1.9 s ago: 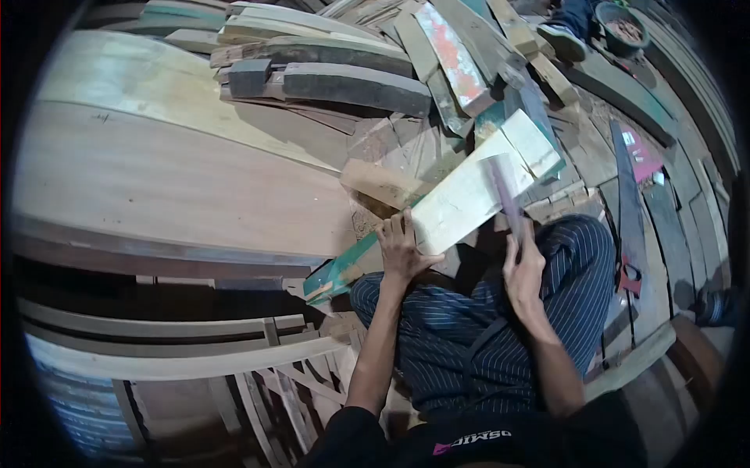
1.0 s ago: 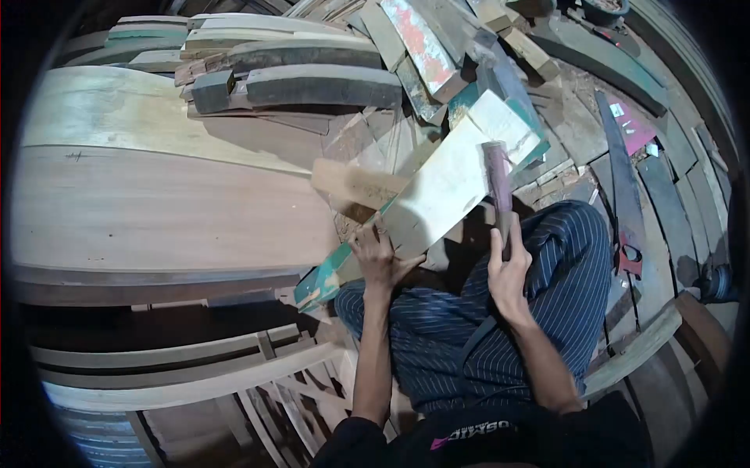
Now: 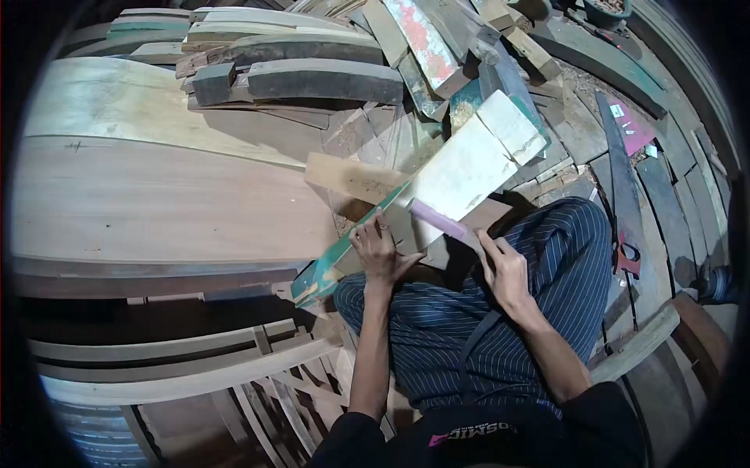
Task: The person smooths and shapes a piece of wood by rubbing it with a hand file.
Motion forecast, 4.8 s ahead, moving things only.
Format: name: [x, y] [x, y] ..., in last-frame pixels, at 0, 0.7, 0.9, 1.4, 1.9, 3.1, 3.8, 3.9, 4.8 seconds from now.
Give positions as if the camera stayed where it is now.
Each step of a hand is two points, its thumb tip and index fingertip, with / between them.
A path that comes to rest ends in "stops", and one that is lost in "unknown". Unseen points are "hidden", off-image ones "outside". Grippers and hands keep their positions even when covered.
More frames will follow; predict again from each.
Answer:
wooden hand file with purple abrasive: [451, 227] [440, 234] [523, 202] [478, 258] [496, 260] [454, 193] [502, 166] [420, 236] [440, 173]
pale wooden plank: [461, 175] [452, 174] [441, 180] [422, 184] [414, 196] [421, 202] [439, 198] [440, 192] [427, 193]
left hand: [428, 249]/[378, 207] [418, 240]/[374, 208] [421, 251]/[376, 208] [395, 262]/[379, 217] [376, 267]/[370, 223] [405, 256]/[367, 213] [431, 252]/[387, 207] [432, 253]/[388, 206] [408, 264]/[367, 222]
right hand: [483, 256]/[485, 230] [484, 250]/[484, 227] [523, 243]/[535, 219] [495, 301]/[503, 269] [508, 306]/[512, 268] [475, 222]/[471, 194] [503, 210]/[502, 181] [472, 224]/[462, 199] [474, 209]/[460, 173]

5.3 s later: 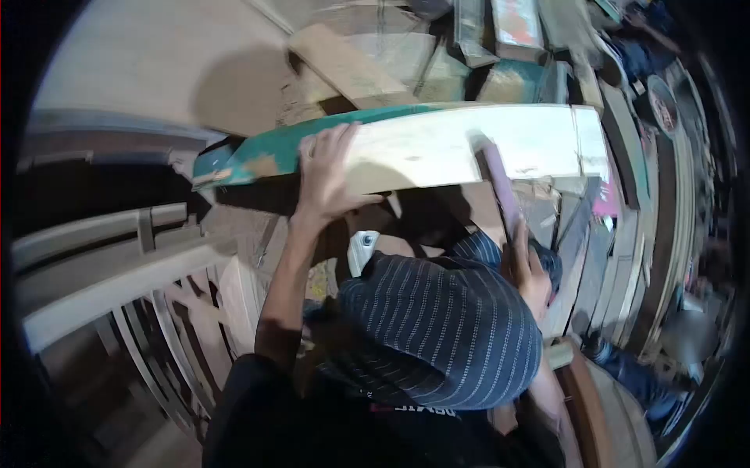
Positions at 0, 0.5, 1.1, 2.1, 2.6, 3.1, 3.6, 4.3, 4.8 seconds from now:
wooden hand file with purple abrasive: [503, 192] [485, 138] [497, 144] [493, 134] [504, 200] [497, 177] [494, 184] [500, 194] [497, 182]
pale wooden plank: [451, 147] [456, 142] [462, 141] [453, 143] [461, 152] [472, 150] [462, 149] stops
right hand: [506, 239]/[522, 201] [500, 201]/[506, 161] [503, 200]/[519, 162] [502, 189]/[516, 151] [507, 257]/[527, 223] [498, 236]/[517, 201] [494, 251]/[516, 209] [502, 257]/[524, 218] [500, 246]/[521, 204]

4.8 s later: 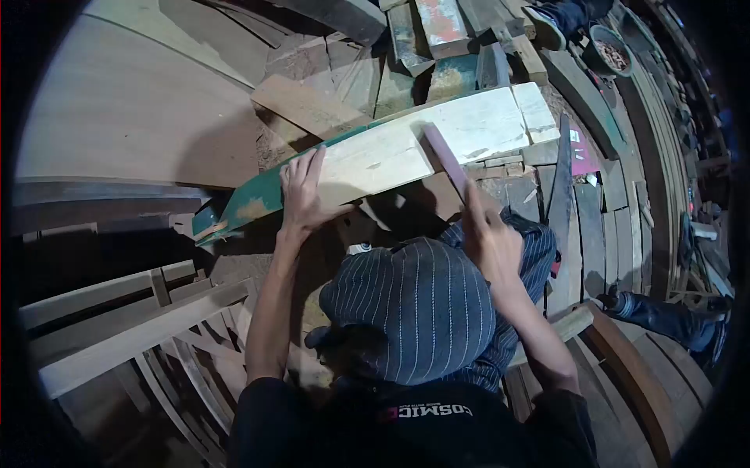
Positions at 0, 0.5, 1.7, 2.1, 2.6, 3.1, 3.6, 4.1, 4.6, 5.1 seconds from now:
wooden hand file with purple abrasive: [450, 166] [456, 166] [454, 168] hidden [519, 230] [539, 253] [509, 215] [558, 203] [561, 219] [583, 223]
pale wooden plank: [420, 145] [419, 146] [423, 131] [407, 125] [477, 139] stops
left hand: [346, 207]/[322, 145] [344, 206]/[321, 145] [353, 200]/[329, 147] [343, 194]/[319, 149] [330, 152]/[293, 99] [566, 325]/[562, 212] [588, 306]/[581, 260] [578, 269]/[564, 196] [557, 251]/[541, 193] [571, 284]/[615, 273]
right hand: [472, 224]/[476, 178] [477, 226]/[480, 180] [488, 216]/[494, 166] [673, 244]/[721, 189] [507, 268]/[518, 246] [513, 337]/[566, 264] [473, 303]/[476, 260] [520, 290]/[526, 245] [533, 303]/[566, 254] [550, 316]/[572, 259]

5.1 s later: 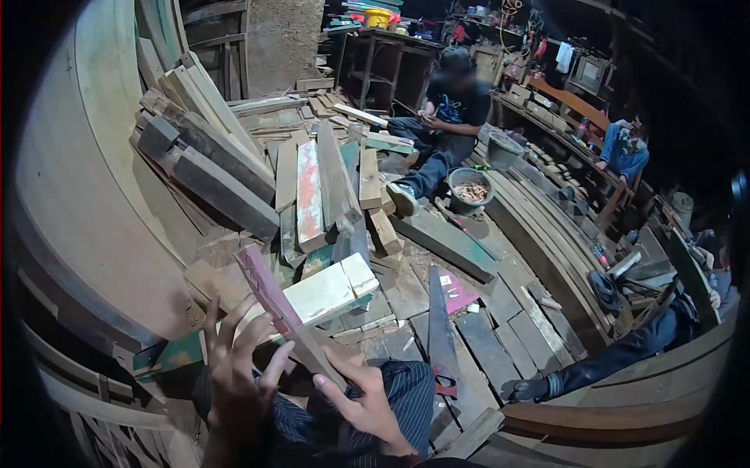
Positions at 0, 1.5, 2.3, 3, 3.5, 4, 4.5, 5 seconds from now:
wooden hand file with purple abrasive: [288, 321] [309, 335] [298, 305] [301, 329] [294, 335] stops
left hand: [286, 347]/[268, 325] [296, 349]/[317, 337] [281, 325]/[290, 304] [285, 342]/[265, 333] [285, 343]/[267, 337] [285, 344]/[265, 340] [281, 343]/[265, 339] [277, 343]/[261, 339]
right hand: [314, 381]/[322, 349] [326, 373]/[322, 354] [316, 352]/[312, 327] [310, 373]/[312, 351] [303, 381]/[309, 357] [304, 380]/[311, 357] stops

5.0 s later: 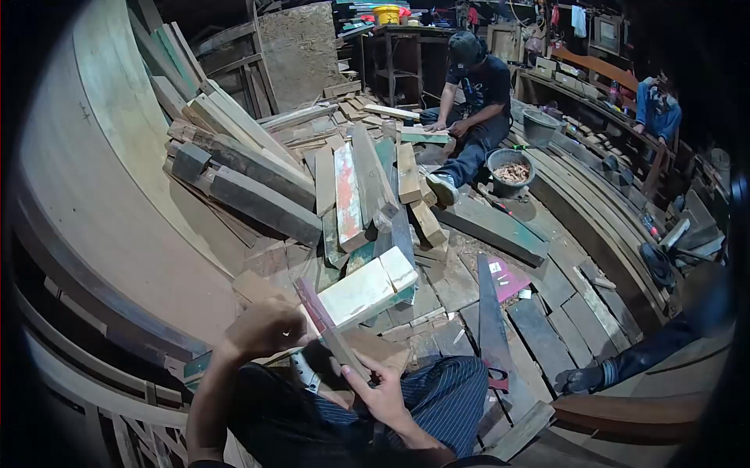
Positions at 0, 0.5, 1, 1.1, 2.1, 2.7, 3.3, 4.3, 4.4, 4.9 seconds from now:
right hand: [337, 377]/[347, 350] [336, 378]/[344, 352] [335, 376]/[344, 351] [336, 375]/[344, 351] [335, 375]/[337, 355] [332, 375]/[335, 356] [332, 378]/[336, 360] [334, 376]/[337, 356] [334, 376]/[337, 356] [349, 361]/[349, 344]

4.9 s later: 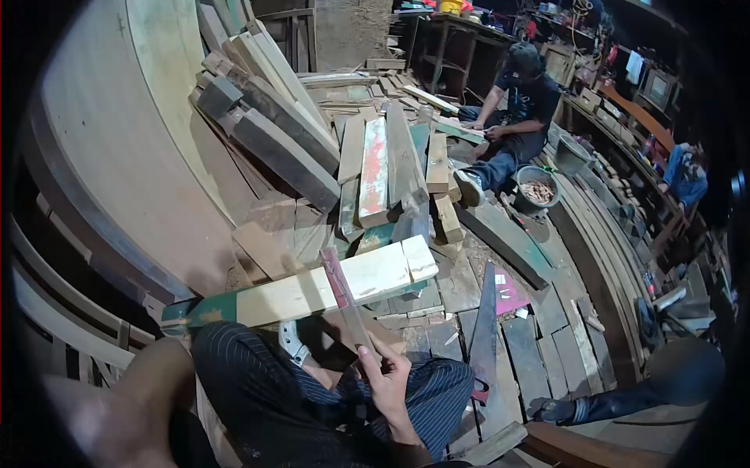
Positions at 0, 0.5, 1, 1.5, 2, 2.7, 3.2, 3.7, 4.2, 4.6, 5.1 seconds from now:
wooden hand file with purple abrasive: [347, 304] [336, 311] [333, 305] [342, 308] [339, 309] [340, 307] [366, 300] [382, 285] [359, 287] [360, 292] [364, 279]
right hand: [359, 349]/[361, 330] [350, 351]/[356, 333] [344, 349]/[349, 334] [349, 346]/[355, 330] [346, 348]/[354, 333] [347, 344]/[350, 328] [374, 336]/[374, 321] [363, 343]/[380, 316] [342, 346]/[373, 320] [341, 355]/[370, 326] [344, 339]/[374, 307]

